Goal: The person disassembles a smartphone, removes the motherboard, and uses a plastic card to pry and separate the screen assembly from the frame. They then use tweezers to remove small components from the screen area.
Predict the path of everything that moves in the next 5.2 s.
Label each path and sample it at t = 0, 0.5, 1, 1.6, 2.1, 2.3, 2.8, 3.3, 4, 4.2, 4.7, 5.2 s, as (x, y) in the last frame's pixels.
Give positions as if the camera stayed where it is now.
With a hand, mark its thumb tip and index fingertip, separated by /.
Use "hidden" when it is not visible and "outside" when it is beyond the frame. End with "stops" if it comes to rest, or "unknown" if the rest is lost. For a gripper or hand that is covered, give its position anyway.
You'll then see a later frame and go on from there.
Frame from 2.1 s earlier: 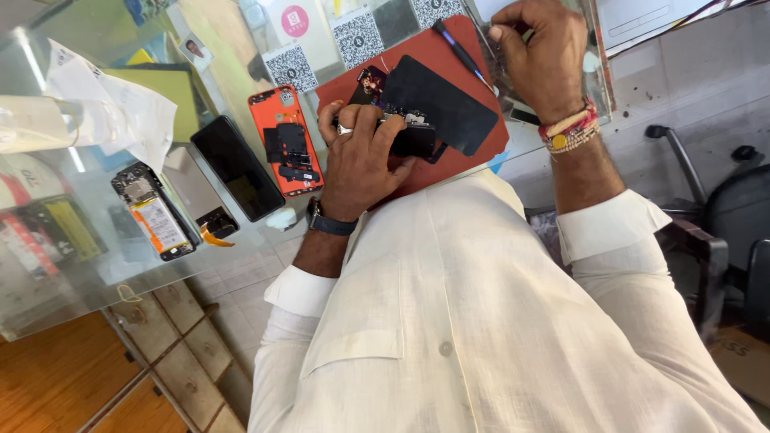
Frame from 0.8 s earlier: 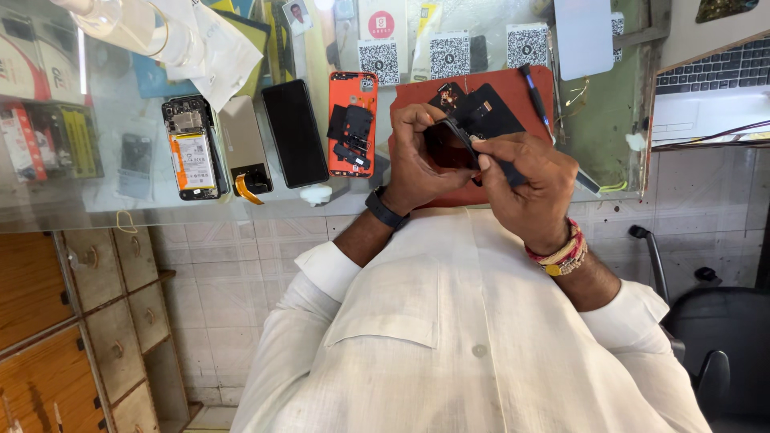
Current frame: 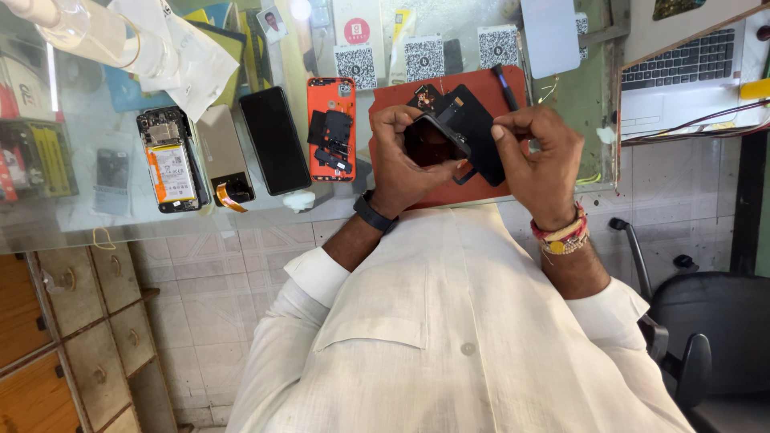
opened smartphone frame with screen: (434, 140) (389, 142) (398, 169) (402, 177) (409, 178) (409, 179) (411, 180) (410, 173) (415, 138) (418, 139) stops
black and blue screwdriver: (505, 88) (502, 91) (520, 82) (451, 144) (449, 127) (448, 121) (448, 119) (457, 134) (469, 153) (469, 149) (475, 142) (488, 135)
left hand: (461, 159)/(410, 119) (423, 168)/(374, 116) (370, 185)/(403, 131) (378, 186)/(414, 129) (383, 185)/(419, 143) (382, 187)/(418, 136) (384, 188)/(426, 135) (398, 186)/(418, 114) (440, 167)/(394, 115) (441, 168)/(395, 117) (446, 166)/(394, 117) (451, 166)/(399, 118)
right hand: (500, 127)/(504, 124) (514, 120)/(528, 114) (525, 110)/(534, 109) (408, 150)/(423, 135) (411, 140)/(424, 121) (411, 138)/(423, 119) (409, 136)/(420, 117) (405, 147)/(421, 143) (437, 147)/(456, 138) (441, 143)/(459, 133) (440, 143)/(461, 131) (451, 134)/(472, 122)

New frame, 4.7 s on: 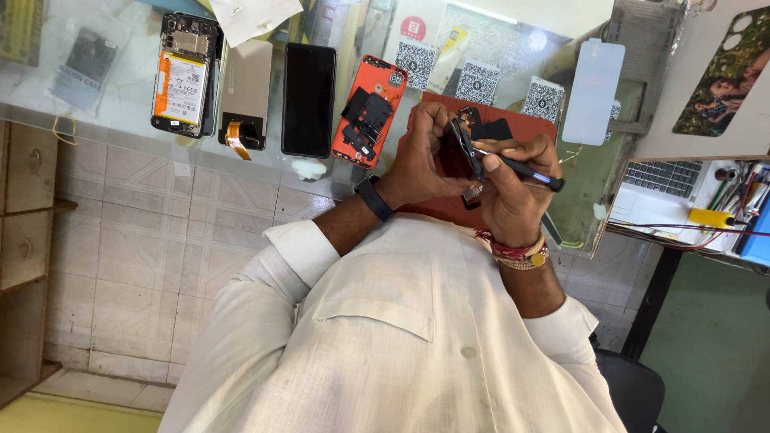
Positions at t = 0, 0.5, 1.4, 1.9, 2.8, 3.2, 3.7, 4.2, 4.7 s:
opened smartphone frame with screen: (462, 149) (466, 150) (480, 164) (479, 163) (481, 156) (485, 156) (488, 161) (476, 156) (467, 160)
black and blue screwdriver: (523, 171) (537, 169) (562, 164) (564, 160) (534, 214) (555, 156) (576, 180) (590, 160) (565, 124)
left hand: (477, 183)/(449, 120) (482, 185)/(454, 123) (495, 186)/(466, 160) (492, 186)/(467, 159) (495, 183)/(499, 151) (497, 186)/(492, 156) (497, 184)/(494, 151) (491, 175)/(468, 155) (492, 177)/(460, 159)
right hand: (492, 160)/(516, 155) (504, 155)/(527, 151) (515, 163)/(536, 157) (514, 160)/(537, 153) (505, 177)/(522, 183) (512, 165)/(536, 157) (520, 163)/(540, 168) (567, 172)/(580, 171) (553, 138)/(565, 139)

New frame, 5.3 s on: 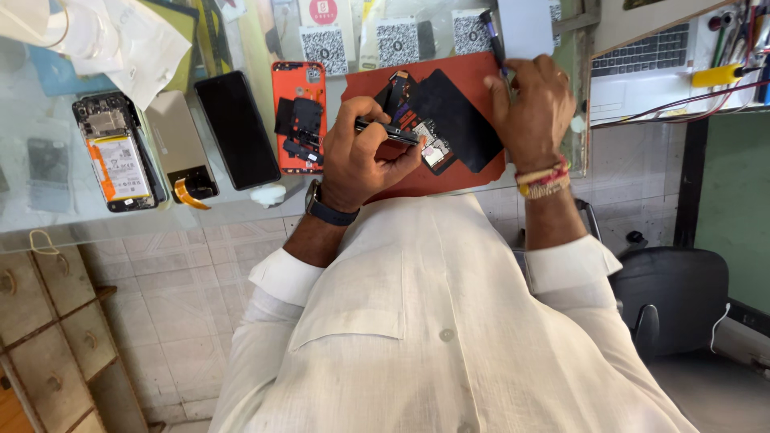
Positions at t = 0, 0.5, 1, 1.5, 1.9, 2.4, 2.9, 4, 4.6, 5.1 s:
opened smartphone frame with screen: (390, 132) (391, 136) (396, 131) (396, 128) (390, 121) (398, 120) (409, 130) (405, 134) stops
black plastic card with gold lettering: (456, 119) (465, 119) (441, 116) (163, 249) (135, 282) (175, 263) (240, 200) (446, 260) (420, 245) (494, 194)
left hand: (425, 139)/(381, 134) (426, 140)/(384, 134) (424, 142)/(386, 127) (424, 142)/(396, 117) (412, 142)/(397, 122) (421, 147)/(402, 125) (427, 146)/(395, 125) (428, 147)/(396, 128) (418, 143)/(398, 123) (429, 147)/(392, 126)
right hand: (486, 77)/(507, 65) (476, 159)/(503, 129) (468, 127)/(477, 112) (426, 130)/(430, 126) (436, 138)/(428, 137) (433, 145)/(424, 135) (428, 142)/(435, 143) (432, 155)/(444, 154) (432, 174)/(445, 154) (441, 153)/(443, 149)

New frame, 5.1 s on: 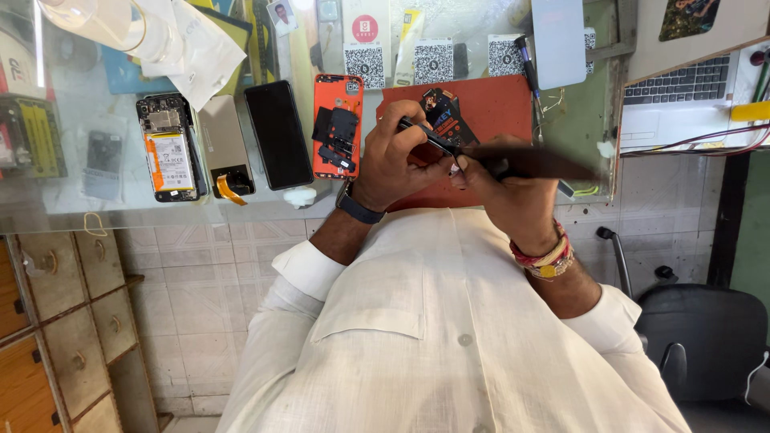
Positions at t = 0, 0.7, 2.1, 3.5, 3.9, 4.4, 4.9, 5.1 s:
black plastic card with gold lettering: (529, 162) (500, 212) (461, 151) (483, 185) (462, 182) (492, 194) (474, 177) (468, 196)
left hand: (455, 155)/(422, 132) (454, 157)/(434, 138) (435, 132)/(433, 126) (428, 135)/(409, 131) (431, 137)/(419, 137) (440, 138)/(420, 137) stops
right hand: (466, 160)/(469, 156) (466, 181)/(469, 160) (454, 158)/(455, 151) (462, 178)/(468, 164) (453, 178)/(459, 165) (466, 175)/(470, 167) (465, 176)/(462, 167) (465, 180)/(455, 165)

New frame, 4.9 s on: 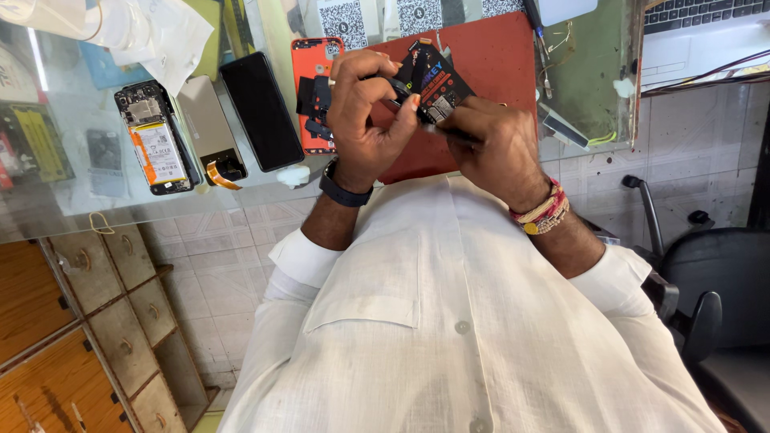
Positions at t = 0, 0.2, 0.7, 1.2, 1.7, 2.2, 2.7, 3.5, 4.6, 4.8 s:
opened smartphone frame with screen: (411, 103) (408, 105) (427, 107) (438, 114) (426, 114) (447, 120) (429, 119) (434, 133) (412, 142) (397, 140)
black plastic card with gold lettering: (461, 136) (454, 158) (538, 138) (530, 116) (497, 112) (523, 148) (488, 142) (508, 151) (445, 158) (432, 147)
left hand: (416, 96)/(392, 98) (410, 96)/(385, 99) (436, 110)/(412, 106) (459, 132)/(435, 107) (467, 142)/(398, 50) (458, 140)/(443, 77) (452, 128)/(459, 88) (411, 99)/(416, 96) (411, 108)/(407, 118) (379, 115)/(413, 92)
right hand: (451, 136)/(445, 126) (451, 140)/(437, 124) (478, 131)/(481, 122) (480, 143)/(480, 131) (451, 123)/(458, 114) (484, 131)/(499, 130) (484, 137)/(500, 138) (508, 151)/(517, 147) (442, 145)/(434, 137) (430, 137)/(421, 128)

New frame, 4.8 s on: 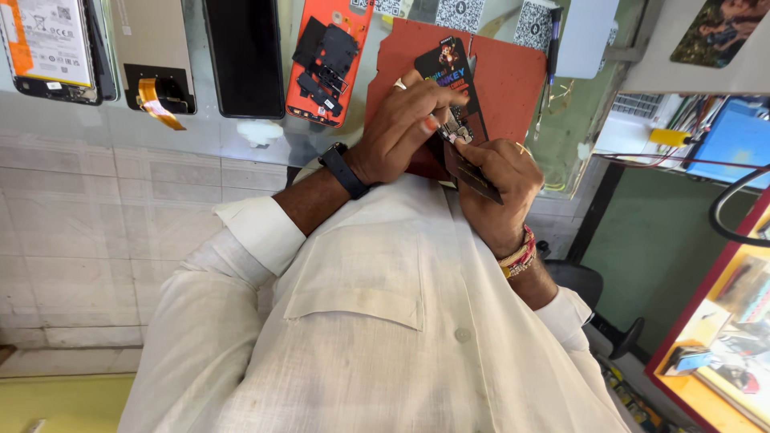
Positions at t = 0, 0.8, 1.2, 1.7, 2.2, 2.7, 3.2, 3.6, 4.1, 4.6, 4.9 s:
opened smartphone frame with screen: (433, 150) (428, 155) (457, 154) (474, 150) (466, 135) (478, 121) (417, 61) (404, 57) (400, 43) (463, 78) (497, 86)
black plastic card with gold lettering: (473, 173) (423, 143) (514, 171) (571, 209) (577, 215) (748, 163) (558, 121) (620, 125) stops
small phone motherboard: (456, 126) (456, 126) (456, 126) (456, 126) (456, 126) (456, 126) (456, 126) (456, 126) (464, 146) hidden hidden
left hand: (433, 120)/(461, 102) (417, 152)/(454, 54) (435, 150)/(471, 109) (464, 168)/(480, 112) (457, 150)/(480, 137) (452, 154)/(461, 88) (396, 100)/(408, 46) (379, 82)/(411, 45) (361, 49)/(419, 29) (447, 110)/(447, 51) (469, 124)/(472, 52)
right hand: (458, 154)/(459, 145) (442, 132)/(440, 123) (475, 151)/(488, 142) (516, 184)/(515, 169) (528, 180)/(511, 164) (622, 136)/(639, 126) (514, 110)/(565, 64) (441, 185)/(470, 122) (455, 154)/(471, 116) (485, 135)/(541, 56) (449, 149)/(483, 71)

